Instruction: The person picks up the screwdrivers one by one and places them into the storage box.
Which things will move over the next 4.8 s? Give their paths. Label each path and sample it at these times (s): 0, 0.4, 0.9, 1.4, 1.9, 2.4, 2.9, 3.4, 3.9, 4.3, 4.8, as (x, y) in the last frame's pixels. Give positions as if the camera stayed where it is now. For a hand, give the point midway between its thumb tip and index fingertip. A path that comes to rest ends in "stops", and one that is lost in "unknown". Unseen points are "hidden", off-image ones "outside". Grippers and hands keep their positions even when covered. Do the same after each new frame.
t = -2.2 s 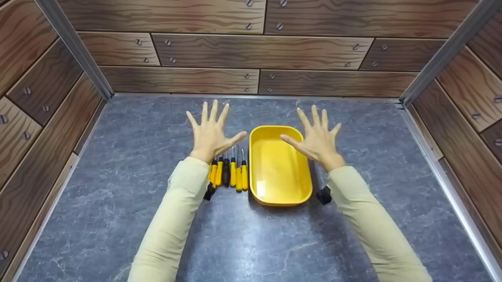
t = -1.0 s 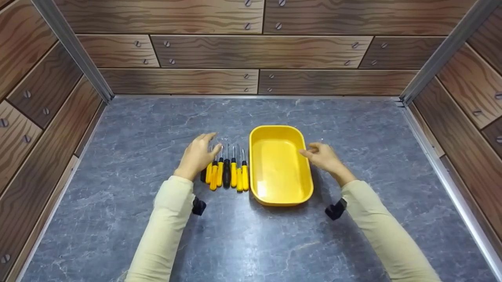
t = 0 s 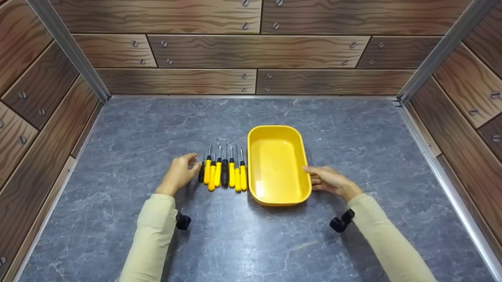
small black screwdriver: (202, 170) (202, 170) (202, 170) (202, 169) (203, 168) (202, 168) (202, 166) (201, 165) (202, 161) (205, 160) (216, 157)
left hand: (208, 162) (207, 163) (208, 167) (210, 172) (210, 173) (211, 175) (211, 175) (209, 173) (211, 170) (215, 168) (225, 166)

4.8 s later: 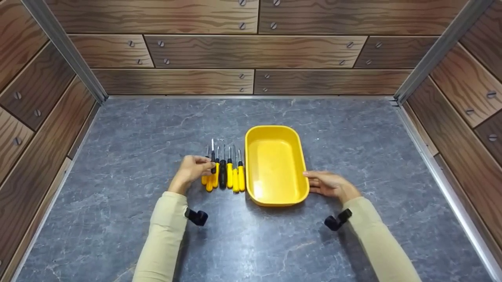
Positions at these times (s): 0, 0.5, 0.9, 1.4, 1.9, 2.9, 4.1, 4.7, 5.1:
small black screwdriver: (213, 157) (221, 158) (228, 156) (237, 153) (244, 152) (261, 153) (273, 152) (280, 154) (284, 155)
left hand: (222, 166) (230, 167) (238, 166) (247, 163) (253, 162) (269, 163) (281, 163) (289, 165) (292, 164)

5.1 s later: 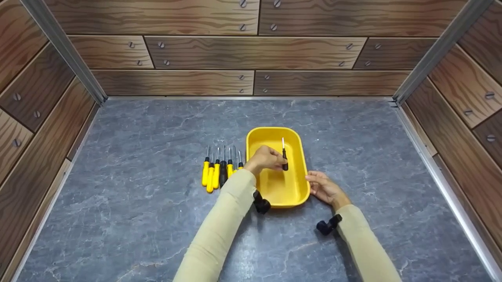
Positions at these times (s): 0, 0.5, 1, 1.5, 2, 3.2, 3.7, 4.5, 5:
small black screwdriver: (285, 156) (286, 156) (286, 157) (287, 156) (288, 159) (288, 164) stops

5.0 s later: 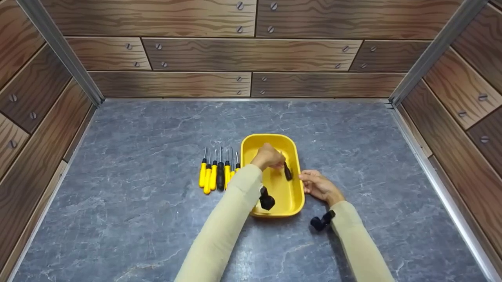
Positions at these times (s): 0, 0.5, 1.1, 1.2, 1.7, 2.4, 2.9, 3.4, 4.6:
left hand: (289, 164) (288, 161) (278, 159) (277, 159) (272, 161) (251, 161) (235, 163) (225, 164) (209, 171)

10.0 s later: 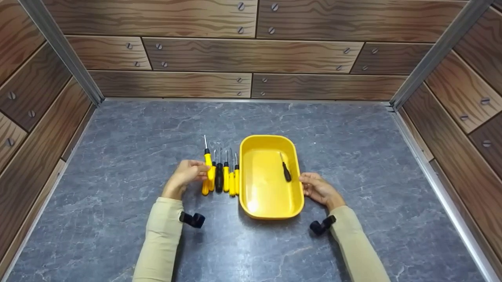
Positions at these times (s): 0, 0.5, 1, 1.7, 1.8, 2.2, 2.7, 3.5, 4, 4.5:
yellow-handled screwdriver: (208, 158) (214, 158) (219, 158) (227, 158) (228, 157) (231, 155) (235, 154) (242, 154) (248, 153) (253, 155)
left hand: (218, 170) (223, 170) (228, 170) (235, 170) (236, 170) (239, 168) (243, 167) (251, 167) (256, 167) (261, 169)

